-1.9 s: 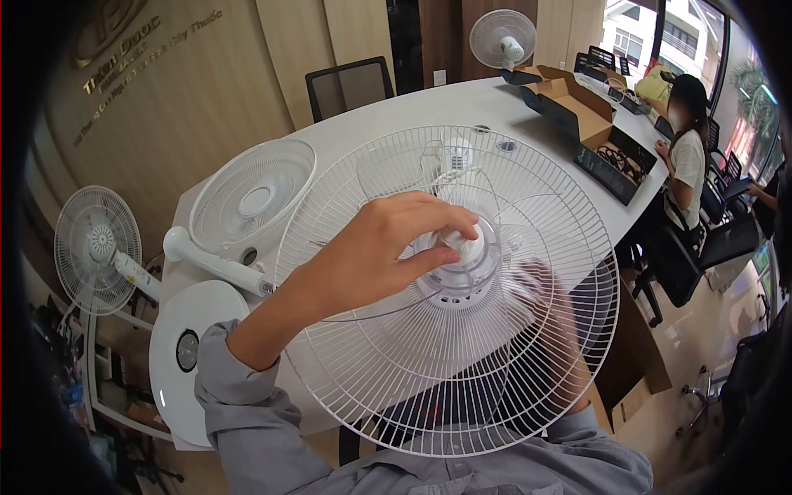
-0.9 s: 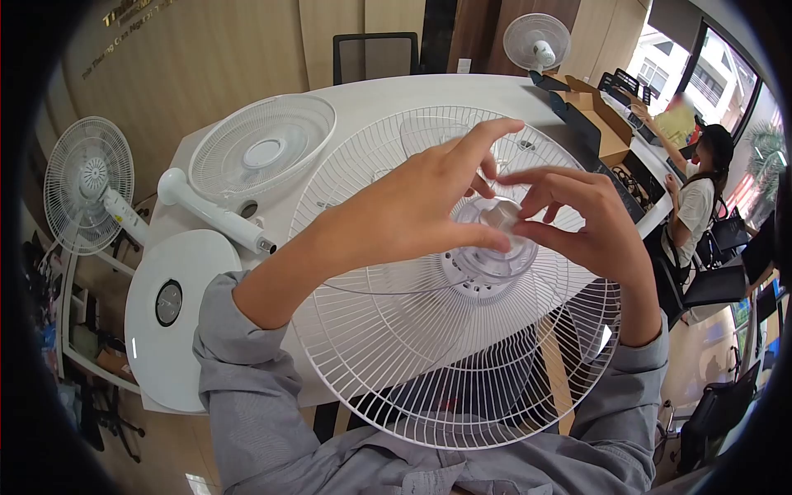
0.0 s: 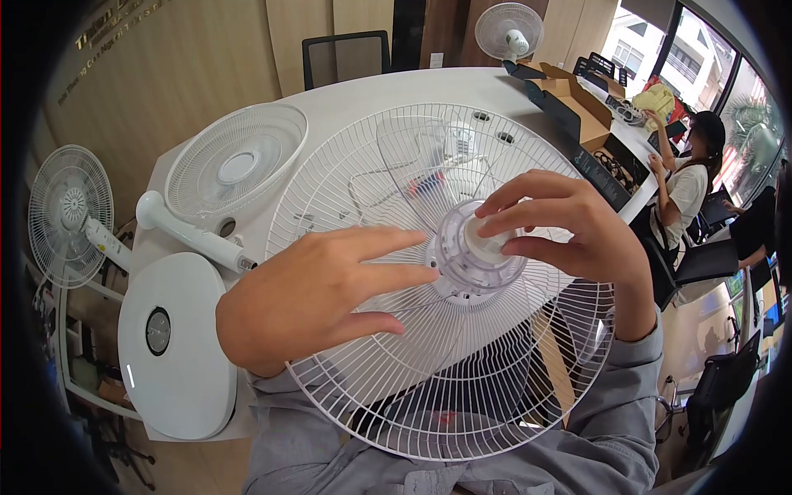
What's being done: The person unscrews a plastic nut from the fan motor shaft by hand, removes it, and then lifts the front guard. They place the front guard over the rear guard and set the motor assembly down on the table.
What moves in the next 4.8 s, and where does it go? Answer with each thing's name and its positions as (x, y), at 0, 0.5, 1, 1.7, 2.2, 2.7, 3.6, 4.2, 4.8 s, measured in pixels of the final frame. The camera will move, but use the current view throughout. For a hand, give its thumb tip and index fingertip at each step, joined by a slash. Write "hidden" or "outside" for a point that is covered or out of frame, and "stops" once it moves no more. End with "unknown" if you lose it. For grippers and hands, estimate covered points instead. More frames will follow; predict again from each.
left hand: (398, 335)/(432, 280) (397, 338)/(419, 291) stops
right hand: (504, 255)/(483, 232) (505, 249)/(487, 217) (498, 240)/(486, 204) (521, 213)/(501, 188) (500, 260)/(483, 223) (507, 250)/(486, 215) (500, 260)/(477, 224) (498, 247)/(481, 233) (486, 253)/(492, 220)

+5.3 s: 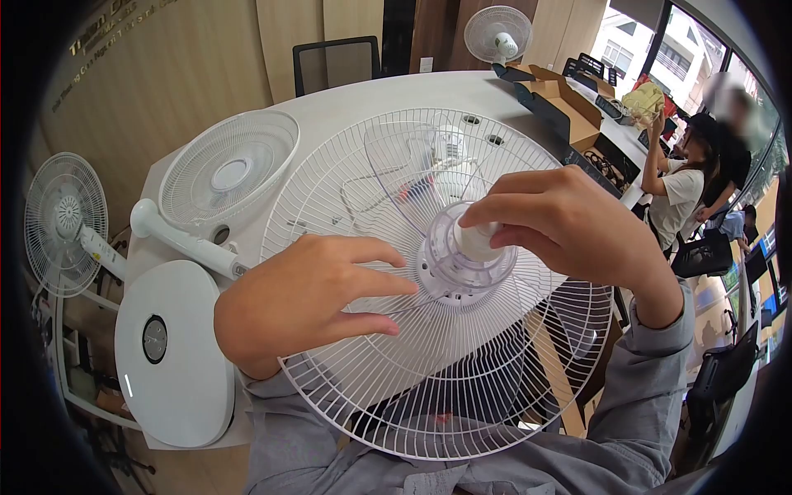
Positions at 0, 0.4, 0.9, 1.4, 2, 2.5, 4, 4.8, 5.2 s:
white plastic blade nut: (478, 236) (477, 235) (479, 235) (475, 236) (483, 232) (487, 216) (506, 221) (480, 237) (479, 240)
left hand: (389, 336)/(408, 292) (392, 336)/(408, 293) (391, 335)/(410, 293) (391, 335)/(408, 292) (391, 335)/(410, 292) (390, 336)/(410, 292) (401, 360)/(424, 290) (405, 345)/(426, 292) (405, 344)/(426, 293)
right hand: (491, 248)/(484, 229) (482, 256)/(483, 225) (496, 247)/(487, 212) (491, 253)/(478, 219) (491, 239)/(492, 204) (504, 225)/(479, 188) (527, 222)/(493, 202) (501, 239)/(470, 230) (494, 249)/(475, 231)

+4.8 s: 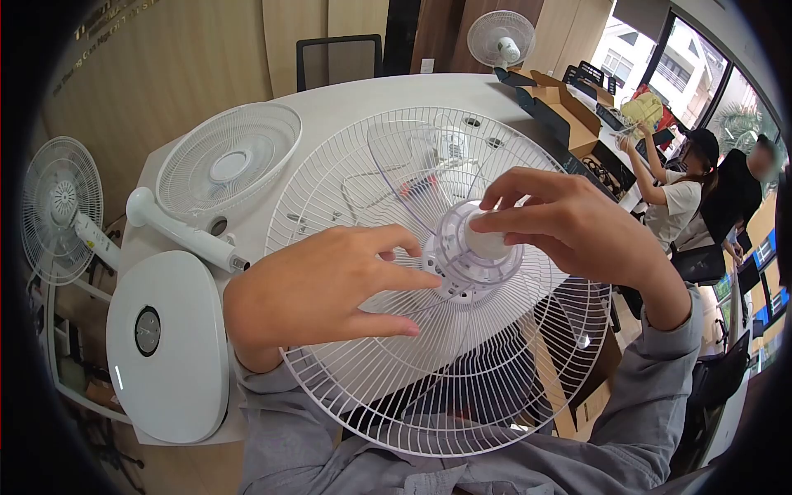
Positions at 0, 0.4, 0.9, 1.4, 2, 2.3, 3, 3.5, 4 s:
right hand: (509, 238)/(480, 227) (503, 247)/(485, 229) (493, 254)/(489, 219) (506, 242)/(484, 224) (504, 247)/(494, 226) (504, 256)/(503, 223) (513, 235)/(492, 226) (506, 250)/(497, 219) (508, 243)/(491, 228)

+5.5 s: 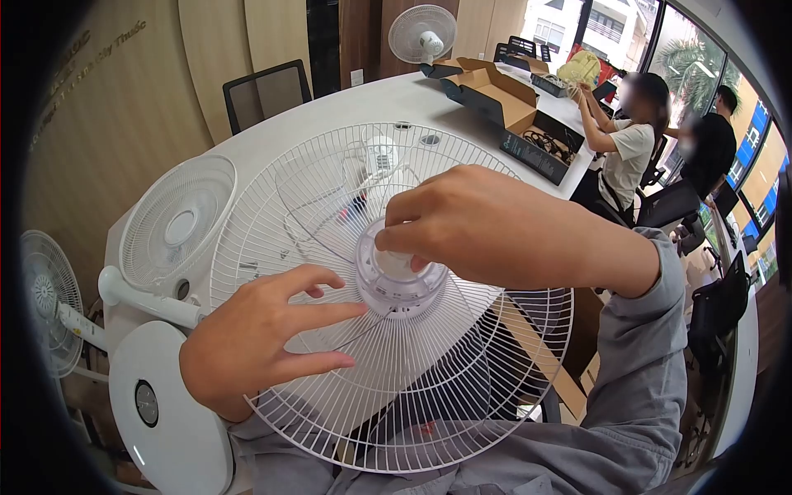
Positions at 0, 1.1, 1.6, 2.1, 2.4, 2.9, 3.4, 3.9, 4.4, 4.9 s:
right hand: (436, 244)/(403, 241) (414, 261)/(410, 247) (424, 257)/(412, 232) (415, 260)/(396, 249) (410, 265)/(406, 231) (405, 267)/(410, 228) (417, 264)/(408, 230) (417, 266)/(410, 231) (400, 271)/(412, 219) (397, 275)/(383, 234)

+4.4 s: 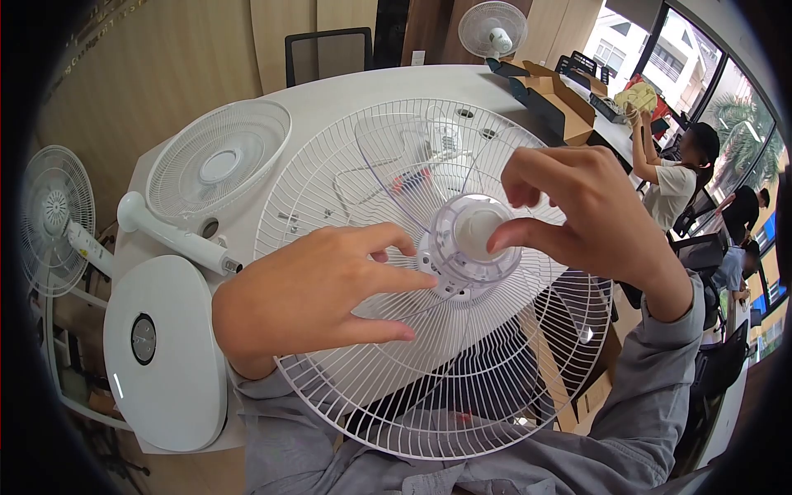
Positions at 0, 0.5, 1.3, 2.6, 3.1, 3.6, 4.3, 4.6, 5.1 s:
right hand: (494, 250)/(511, 202) (488, 254)/(480, 210) (500, 244)/(486, 220) (491, 248)/(476, 221) (471, 245)/(494, 220) (498, 250)/(469, 222) (492, 232)/(488, 215) (500, 238)/(479, 225) (491, 243)/(492, 212)

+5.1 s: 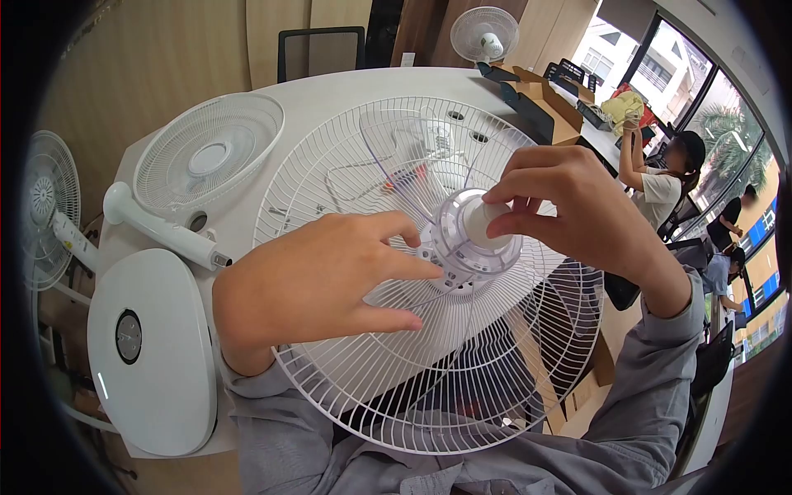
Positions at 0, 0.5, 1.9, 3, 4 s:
white plastic blade nut: (489, 223) (489, 222) (490, 223) (511, 226) (488, 235)
right hand: (497, 235)/(497, 206) (494, 234)/(497, 201) (498, 245)/(482, 185) (504, 237)/(498, 196) (494, 256)/(489, 219)

